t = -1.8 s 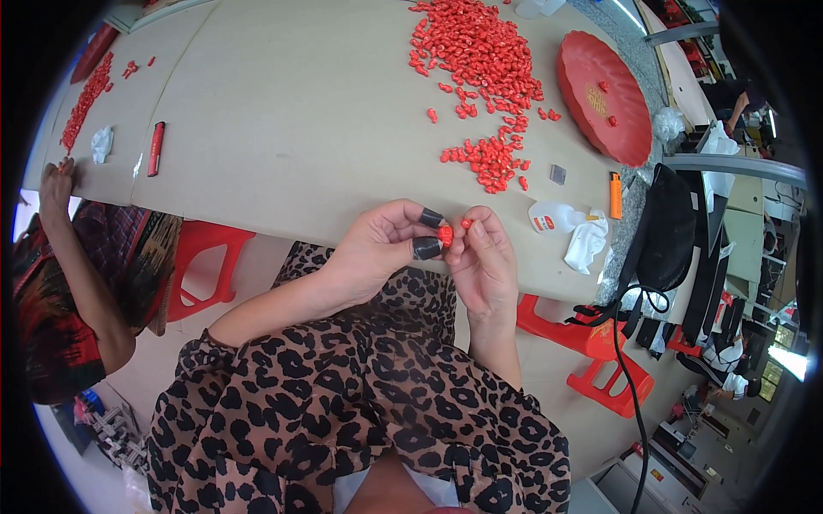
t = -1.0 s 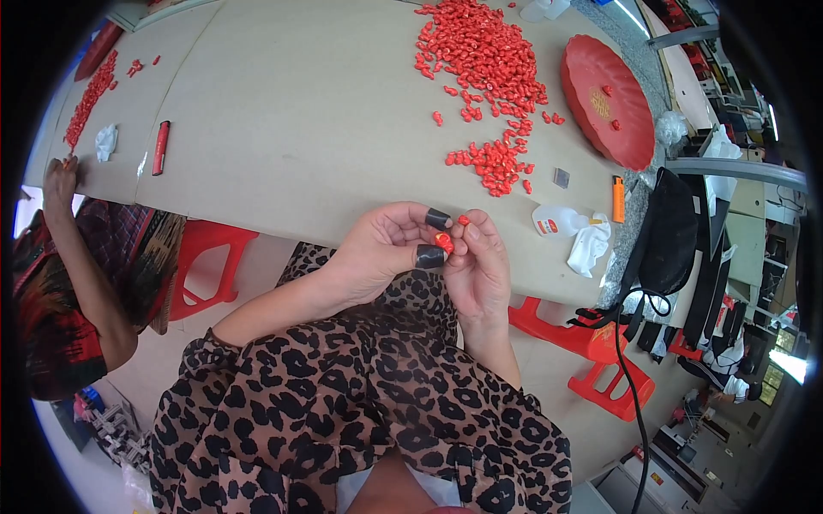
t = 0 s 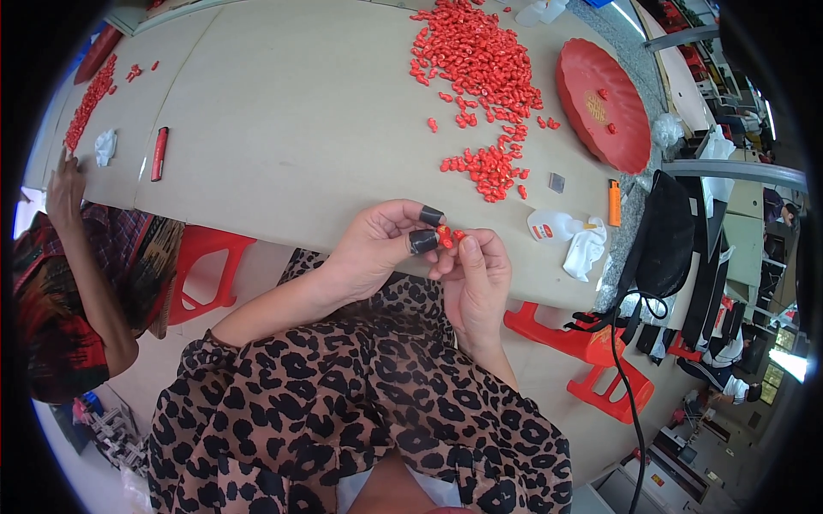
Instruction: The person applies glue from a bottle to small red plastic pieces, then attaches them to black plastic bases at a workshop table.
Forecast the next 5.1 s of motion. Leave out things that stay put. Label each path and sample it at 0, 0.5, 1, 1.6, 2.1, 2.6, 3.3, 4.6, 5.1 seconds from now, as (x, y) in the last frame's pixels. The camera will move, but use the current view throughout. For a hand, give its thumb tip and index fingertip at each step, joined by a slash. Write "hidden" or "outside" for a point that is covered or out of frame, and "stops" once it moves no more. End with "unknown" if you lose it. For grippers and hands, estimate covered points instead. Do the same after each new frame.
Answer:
left hand: (432, 237)/(441, 223) (432, 243)/(444, 229) (433, 247)/(445, 233) (425, 251)/(438, 245) (431, 247)/(443, 236) (429, 246)/(438, 240) (419, 257)/(431, 254) (422, 253)/(432, 250) (427, 243)/(443, 237)
right hand: (476, 238)/(464, 239) (469, 251)/(462, 244) (468, 251)/(460, 249) (459, 248)/(456, 250) (462, 246)/(456, 243) (462, 249)/(458, 245) (456, 254)/(457, 252) (456, 247)/(456, 249) (461, 245)/(459, 245)

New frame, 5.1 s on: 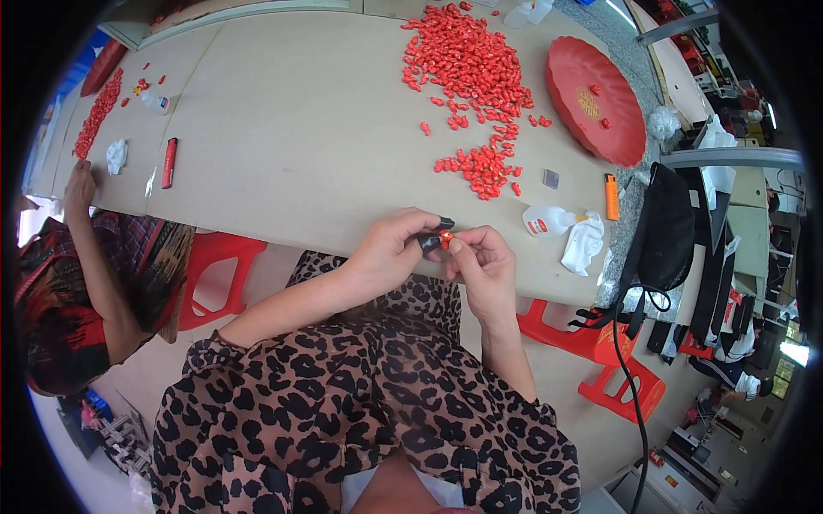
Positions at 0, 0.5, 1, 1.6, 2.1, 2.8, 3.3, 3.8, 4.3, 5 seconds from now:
left hand: (425, 243)/(440, 236) (416, 245)/(433, 241) (410, 254)/(431, 250) (409, 254)/(429, 250) (409, 256)/(427, 253) (416, 252)/(430, 251) (412, 248)/(433, 245) (416, 253)/(432, 248) (415, 252)/(431, 248) (420, 246)/(437, 240)
right hand: (457, 243)/(456, 243) (455, 246)/(451, 243) (446, 254)/(445, 253) (445, 254)/(444, 254) (446, 255)/(444, 254) (446, 253)/(445, 254) (451, 249)/(449, 248) (446, 251)/(445, 250) (447, 252)/(446, 251) (450, 257)/(455, 244)

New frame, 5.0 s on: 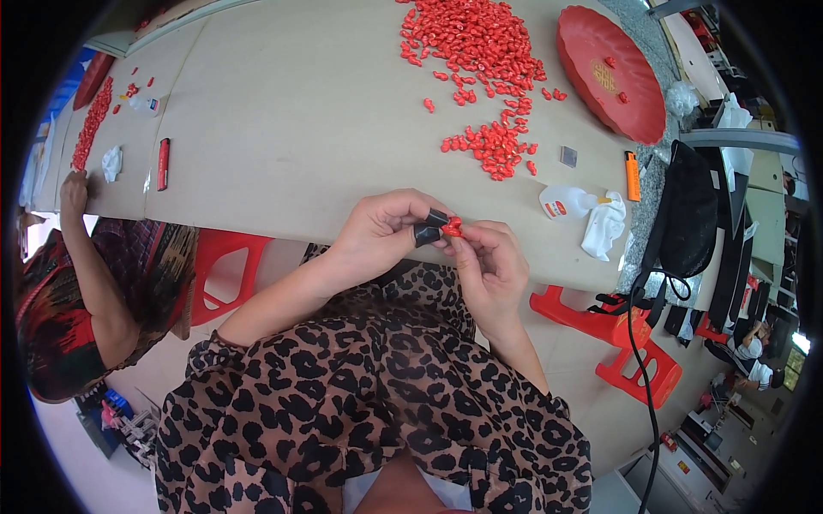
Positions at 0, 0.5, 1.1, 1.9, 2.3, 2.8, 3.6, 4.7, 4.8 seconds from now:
small red plastic piece: (455, 231) (455, 234) (456, 228) (454, 222) (451, 224) (452, 222) (456, 211) hidden hidden
left hand: (429, 232)/(447, 226) (428, 233)/(449, 226) (437, 224)/(447, 220) (434, 227)/(446, 219) (427, 230)/(447, 221) (428, 229)/(447, 220) (428, 218)/(443, 196) outside outside
right hand: (462, 242)/(467, 229) (462, 244)/(466, 232) (467, 235)/(461, 230) (463, 229)/(457, 226) (462, 229)/(454, 231) (463, 226)/(455, 227) (468, 213)/(460, 214) (394, 177)/(383, 183) (429, 168)/(415, 171)

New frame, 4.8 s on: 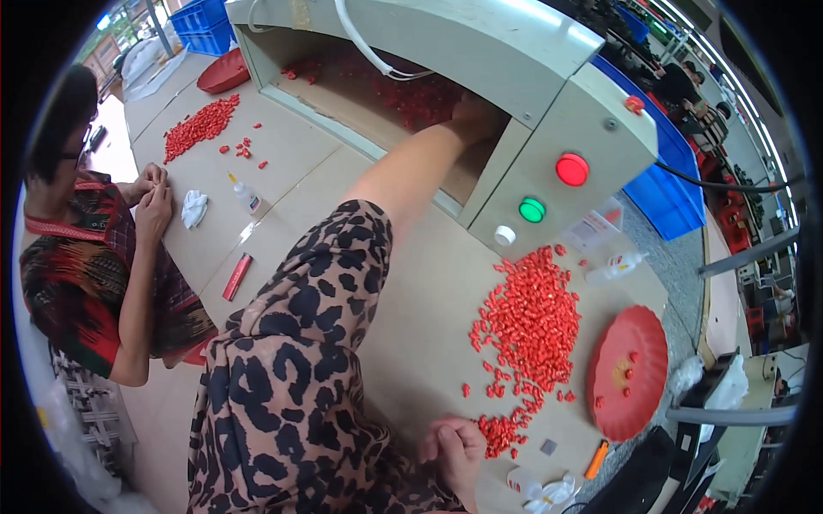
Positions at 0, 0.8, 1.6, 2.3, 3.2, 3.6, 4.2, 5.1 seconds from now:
glue bottle with yellow nozzle: (523, 483) (523, 483) (523, 483) (523, 483) (523, 483) (523, 483) (524, 489) (492, 482)
red plastic figure piece: hidden hidden (449, 202) (442, 429) (443, 459) (432, 440) stops
left hand: (487, 110)/(487, 104) (496, 104)/(499, 102) (441, 207)/(453, 201) (432, 431)/(442, 424) (431, 461)/(443, 453) (425, 441)/(437, 430) (427, 444)/(443, 436) (425, 446)/(443, 440)
right hand: (443, 431)/(433, 428) (457, 427)/(446, 424) (468, 413)/(458, 414) (464, 457)/(463, 442) (443, 469)/(453, 453) (523, 489)/(541, 496) (531, 494)/(544, 472) (503, 489)/(514, 464)

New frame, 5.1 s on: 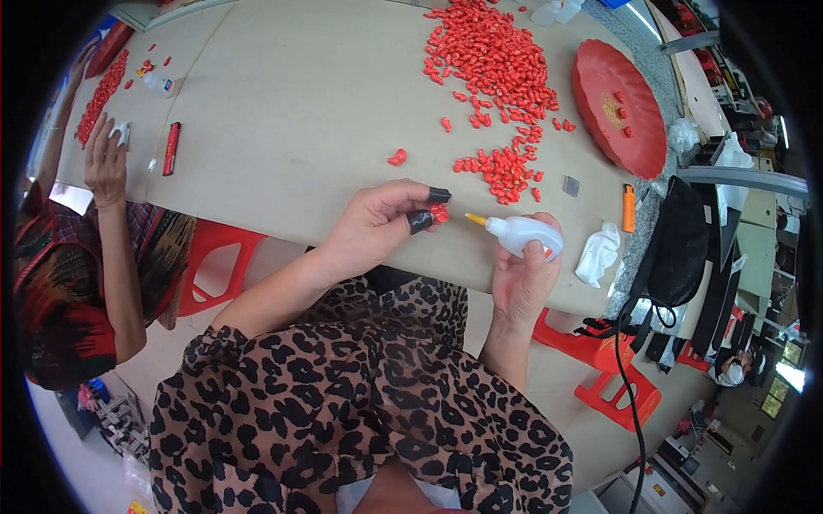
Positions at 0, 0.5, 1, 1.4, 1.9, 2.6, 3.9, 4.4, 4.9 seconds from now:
right hand: (541, 243)/(540, 217) (522, 248)/(535, 227) stops

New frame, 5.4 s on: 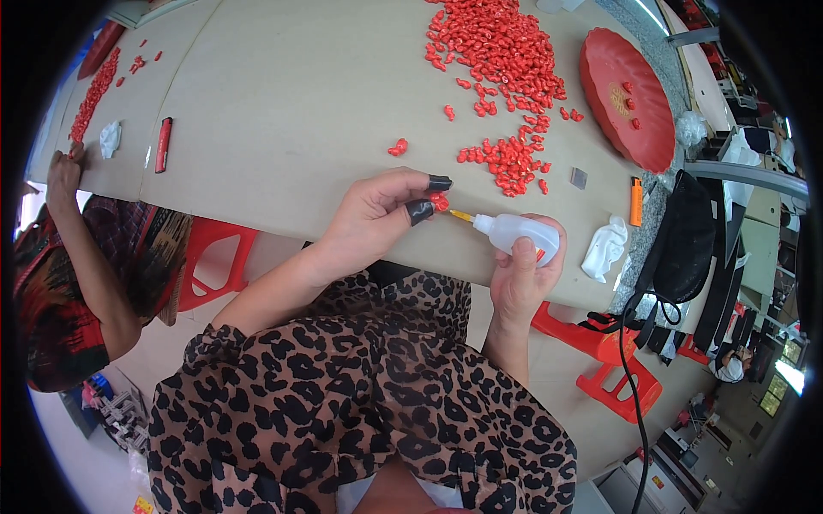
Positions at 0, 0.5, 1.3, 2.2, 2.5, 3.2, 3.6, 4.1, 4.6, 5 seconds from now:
glue bottle with yellow nozzle: (521, 236) (521, 235) (543, 228) (578, 228) stops
red plastic figure piece: (438, 202) (439, 201) (439, 200) (437, 210) (443, 215) (449, 232) (455, 238) (460, 248) stops
small red plastic piece: hidden hidden hidden hidden (508, 190) (509, 200) (501, 230) (493, 235) (487, 246) (478, 253)
right hand: (527, 241)/(538, 222) (527, 239)/(540, 219) (548, 239)/(553, 217) (574, 242)/(608, 253) (516, 207)/(521, 201) (514, 206)/(516, 205) (515, 230)/(504, 226) (507, 237)/(497, 231) (493, 258)/(494, 245) (482, 267)/(487, 257)

